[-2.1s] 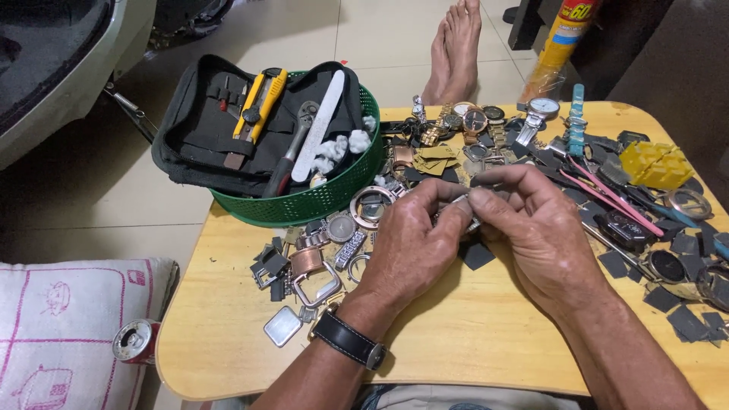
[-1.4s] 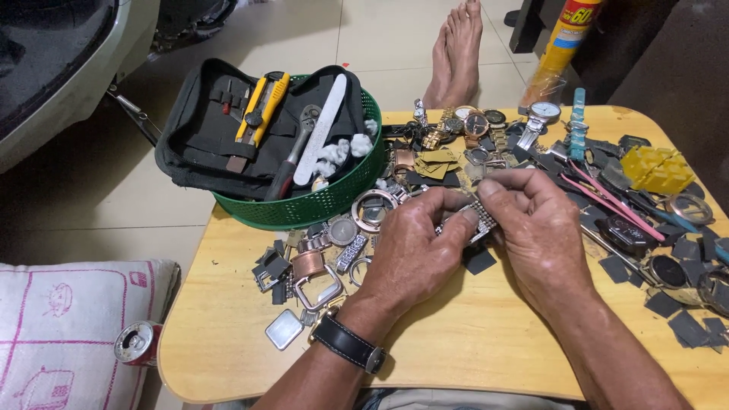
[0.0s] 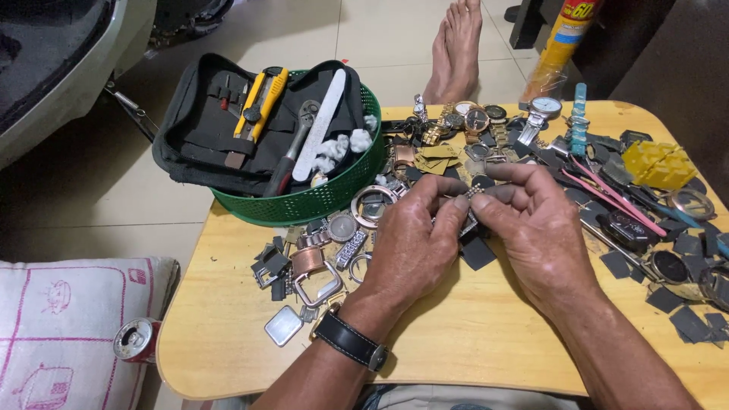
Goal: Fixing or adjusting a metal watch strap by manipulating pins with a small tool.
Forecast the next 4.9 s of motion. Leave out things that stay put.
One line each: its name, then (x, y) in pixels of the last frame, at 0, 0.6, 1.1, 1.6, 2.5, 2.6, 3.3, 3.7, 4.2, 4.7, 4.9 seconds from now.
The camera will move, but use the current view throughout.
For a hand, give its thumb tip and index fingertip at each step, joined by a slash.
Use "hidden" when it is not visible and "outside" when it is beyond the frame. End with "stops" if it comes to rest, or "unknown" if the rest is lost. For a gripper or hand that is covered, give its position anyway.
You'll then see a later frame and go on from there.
silver square-cased watch with metal link strap: (469, 216) (472, 204) (471, 207) (479, 216) (490, 225) (487, 224) (482, 217) (483, 214) (484, 224) (482, 229) (483, 230)
small folded piece of sandpaper: (481, 183) (507, 194) (495, 199) hidden hidden hidden hidden (494, 185) (480, 196) stops
left hand: (461, 204)/(465, 195) (466, 206)/(462, 181) (464, 205)/(464, 170) (476, 212)/(465, 177) (479, 222)/(483, 224) (475, 218)/(482, 221) (472, 209)/(476, 213) (471, 206)/(473, 213) (473, 210)/(476, 215) (477, 217)/(474, 217) (478, 218)/(477, 214)
right hand: (480, 208)/(489, 168) (521, 186)/(539, 165) (509, 195)/(519, 170) (497, 206)/(502, 190) (510, 196)/(518, 182) (507, 201)/(515, 181) (503, 204)/(514, 177) (501, 197)/(504, 182) (495, 198)/(503, 175) (492, 198)/(497, 173) (492, 199)/(493, 182)

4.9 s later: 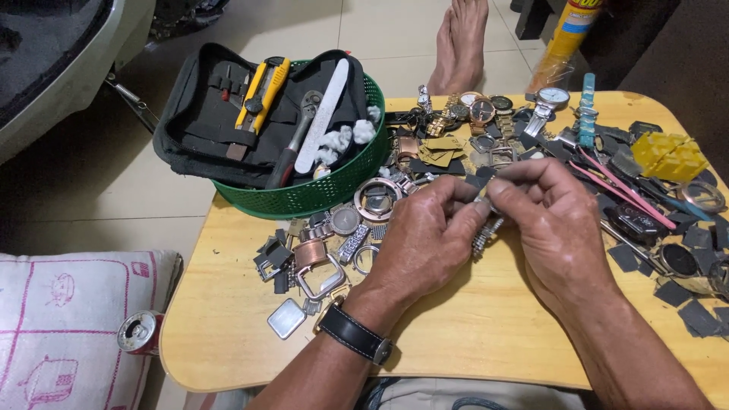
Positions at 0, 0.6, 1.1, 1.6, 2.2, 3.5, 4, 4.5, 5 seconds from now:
silver square-cased watch with metal link strap: (489, 223) (489, 220) (484, 210) (486, 212) (489, 211) (486, 208) (484, 209) (488, 222) (486, 220)
small folded piece of sandpaper: (484, 190) (482, 186) (486, 186) (483, 188) (489, 175) (486, 180) (478, 190) stops
right hand: (498, 191)/(498, 174) (495, 187)/(498, 164) (503, 186)/(507, 166) (500, 188)/(504, 160) (506, 181)/(506, 161) (503, 180)/(506, 158) (497, 191)/(501, 158) (488, 185)/(488, 169) (493, 191)/(494, 162)

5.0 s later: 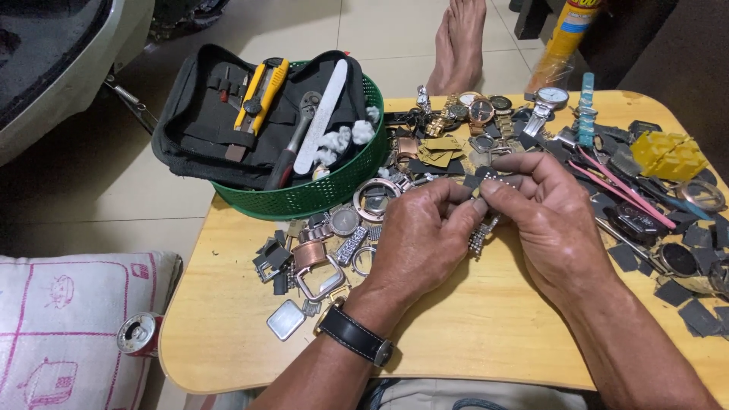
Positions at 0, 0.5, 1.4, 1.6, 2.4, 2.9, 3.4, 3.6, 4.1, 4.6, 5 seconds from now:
silver square-cased watch with metal link strap: (485, 220) (489, 223) (482, 207) (486, 207) (486, 205) (480, 205) (481, 214) (486, 220) (484, 213) stops
small folded piece of sandpaper: (474, 187) (473, 181) (489, 172) (493, 169) (493, 171) (482, 178) (472, 184) (472, 181) (477, 176) (481, 173) (476, 178)
left hand: (479, 209)/(479, 213) (483, 216)/(485, 213) (470, 201)/(471, 201) (472, 203)/(475, 206) (472, 202)/(473, 202) (470, 200)/(471, 198) (474, 205)/(461, 174) (478, 210)/(469, 178) (477, 207)/(475, 201) stops
right hand: (492, 190)/(494, 162) (489, 180)/(495, 164) (500, 186)/(507, 158) (508, 173)/(512, 161) (507, 176)/(510, 159) (498, 189)/(503, 157) (490, 192)/(496, 159) (489, 181)/(496, 166) stops

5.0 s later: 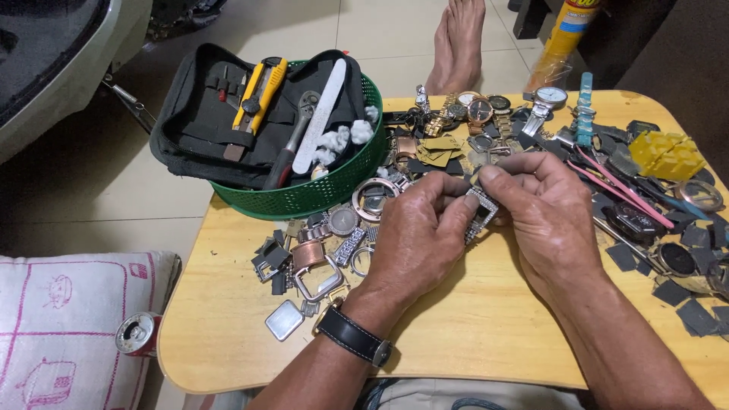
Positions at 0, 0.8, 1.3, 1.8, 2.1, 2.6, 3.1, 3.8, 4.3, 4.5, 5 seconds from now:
small folded piece of sandpaper: (475, 178) (478, 179) (480, 180) (482, 183) (483, 185) (485, 189) (482, 177) (481, 175) (477, 178) (476, 180) (471, 181)
left hand: (471, 204)/(470, 199) (468, 200)/(466, 198) (470, 202)/(475, 199) (466, 198)/(468, 191) (463, 200)/(465, 184) (466, 202)/(467, 189) (472, 210)/(473, 201) (468, 204)/(471, 198) (465, 201)/(467, 196) stops
right hand: (491, 178)/(500, 163) (498, 183)/(501, 159) (495, 183)/(501, 161) (487, 189)/(497, 162) (494, 193)/(502, 160) (497, 185)/(507, 163) (498, 177)/(502, 162) (498, 179)/(503, 160) (492, 190)/(490, 159) (489, 184)/(495, 163) (482, 188)/(474, 169)

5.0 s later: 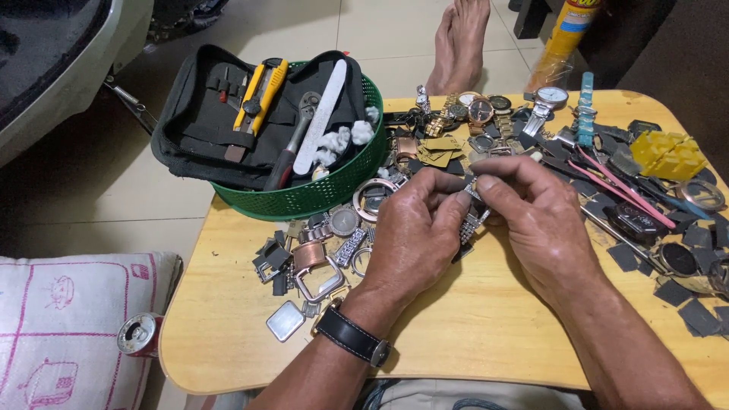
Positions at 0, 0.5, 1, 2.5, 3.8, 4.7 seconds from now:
left hand: (463, 202)/(466, 195) (460, 197)/(466, 197) (464, 202)/(469, 202) (469, 203)/(473, 195) (471, 205)/(475, 207) (460, 194)/(462, 194)
right hand: (481, 188)/(474, 169) (490, 192)/(485, 174) (484, 187)/(491, 169) (505, 175)/(505, 157) (490, 189)/(493, 163) (488, 186)/(498, 161)

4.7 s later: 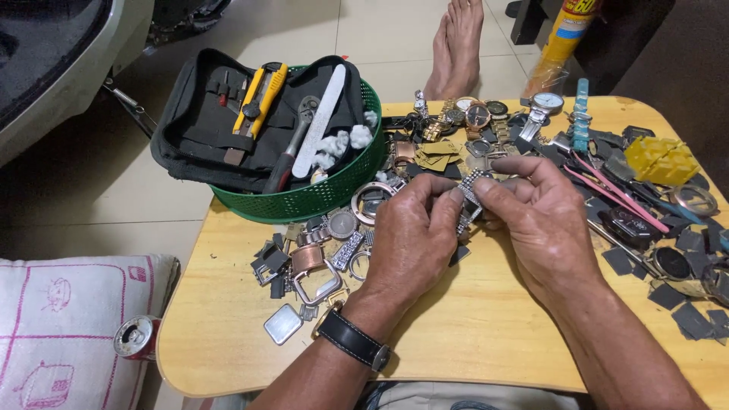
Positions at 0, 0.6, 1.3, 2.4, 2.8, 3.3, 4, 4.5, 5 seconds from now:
left hand: (457, 198)/(459, 197) (460, 199)/(464, 199) (466, 208)/(470, 212) (463, 206)/(465, 211) (463, 205)/(467, 205) (459, 201)/(460, 196) (459, 201)/(462, 200) (464, 204)/(468, 206) (462, 203)/(467, 205)
right hand: (485, 190)/(494, 165) (485, 192)/(493, 162) (482, 183)/(488, 175) (478, 191)/(477, 175) (491, 184)/(492, 163) (493, 183)/(497, 166) (492, 183)/(501, 166) (485, 182)/(490, 169) (487, 185)/(489, 167)

